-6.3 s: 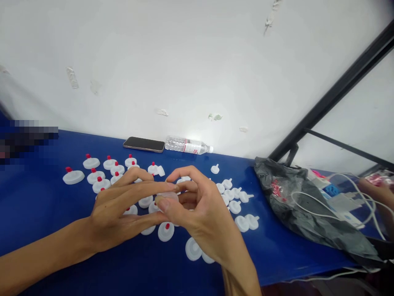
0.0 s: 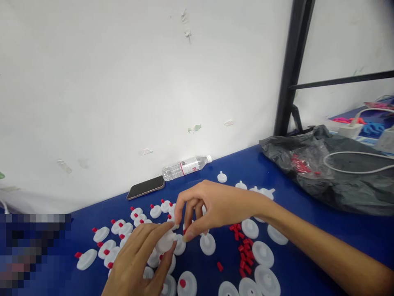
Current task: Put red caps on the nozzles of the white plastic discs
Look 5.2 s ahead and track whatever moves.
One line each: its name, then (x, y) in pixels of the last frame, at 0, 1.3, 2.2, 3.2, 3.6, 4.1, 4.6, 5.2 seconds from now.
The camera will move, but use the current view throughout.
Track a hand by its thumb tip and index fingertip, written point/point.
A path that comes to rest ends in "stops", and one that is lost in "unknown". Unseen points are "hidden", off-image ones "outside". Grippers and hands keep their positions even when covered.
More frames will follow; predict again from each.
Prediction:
white plastic nozzle disc: (165, 241) (161, 244) (168, 238) (189, 228) stops
white plastic nozzle disc: (208, 243) (208, 243) (208, 243) (209, 245) (209, 244) (189, 266) (181, 255) (186, 256)
left hand: (169, 242)/(170, 229) (156, 240)/(164, 224) (165, 242)/(173, 225) (173, 263)/(192, 259) (182, 274)/(205, 282) (186, 266)/(190, 254) (172, 260)/(182, 237) (171, 261)/(186, 243)
right hand: (186, 262)/(178, 229) outside/(142, 220) (160, 257)/(161, 223) (197, 264)/(199, 245) (203, 250)/(207, 248) outside/(194, 271) (221, 283)/(213, 266) (238, 288)/(231, 271)

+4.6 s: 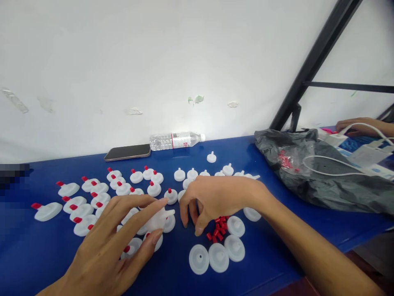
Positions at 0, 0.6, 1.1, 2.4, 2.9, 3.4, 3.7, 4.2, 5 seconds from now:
white plastic nozzle disc: (157, 220) (161, 222) (156, 220) (151, 210) (150, 223) (164, 194) (166, 184) (170, 179) (153, 207)
small red cap: hidden hidden (192, 217) (163, 203) hidden hidden hidden hidden (150, 229)
left hand: (148, 223)/(163, 203) (147, 224)/(167, 209) (150, 220)/(164, 206) (145, 213)/(155, 191) unknown
right hand: (193, 246)/(188, 232) (209, 251)/(205, 237) (196, 221)/(191, 222) (159, 204)/(144, 173) (150, 285)/(116, 185) (151, 214)/(144, 173) (152, 180)/(154, 194) (161, 162)/(176, 179) (132, 258)/(137, 226)

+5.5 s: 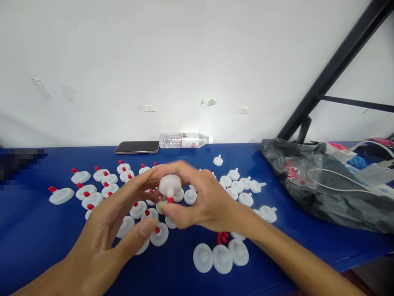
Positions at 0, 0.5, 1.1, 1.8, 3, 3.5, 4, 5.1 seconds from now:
small red cap: (170, 200) (172, 186) (174, 175) stops
white plastic nozzle disc: hidden (195, 185) (195, 185) (163, 207) (163, 203) (159, 206) (170, 196) (190, 179)
left hand: (153, 205)/(161, 170) (143, 205)/(163, 199) (145, 210)/(167, 207) (162, 210)/(168, 193) (168, 203)/(168, 192) unknown
right hand: (156, 211)/(154, 183) (173, 169)/(176, 172) (192, 178)/(196, 181) (183, 196)/(187, 191) (171, 186)/(169, 186) (175, 219)/(173, 196) (172, 235)/(154, 191) (187, 174)/(186, 176)

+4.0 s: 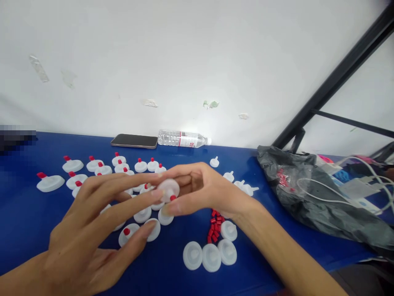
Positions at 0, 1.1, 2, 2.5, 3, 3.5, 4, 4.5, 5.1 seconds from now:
white plastic nozzle disc: (169, 190) (186, 178) stops
small red cap: (173, 198) hidden hidden (188, 177) stops
white plastic nozzle disc: (185, 195) (185, 195) (161, 204) (162, 207) (163, 210) (162, 198) (162, 198) (163, 198) (160, 195)
small red cap: hidden hidden hidden hidden (204, 193) (187, 197) (190, 199) (187, 197) (177, 192)
right hand: (167, 229)/(151, 185) (183, 172)/(183, 174) (170, 202)/(177, 200) (212, 195)/(211, 194) (206, 194)/(207, 198) (185, 202)/(189, 204) (191, 201)/(192, 204) (187, 197)/(186, 202) (173, 197)/(171, 185)

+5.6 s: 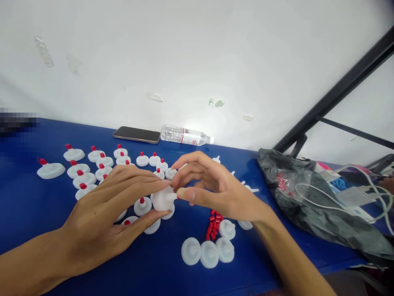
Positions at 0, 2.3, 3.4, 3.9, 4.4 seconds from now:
white plastic nozzle disc: (163, 198) (192, 205) stops
small red cap: (177, 196) (194, 199) hidden hidden hidden
white plastic nozzle disc: (191, 251) (182, 249) (171, 223) (169, 221) (173, 205)
small red cap: hidden (212, 213) (184, 219) (177, 236) (175, 224)
left hand: (155, 201)/(166, 189) (154, 262)/(195, 248) (162, 224)/(165, 213) (156, 224)/(166, 224) (149, 212)/(172, 213)
right hand: (174, 203)/(174, 172) (212, 221)/(210, 221) (175, 233)/(173, 226) (179, 273)/(168, 224) (168, 252)/(143, 192)

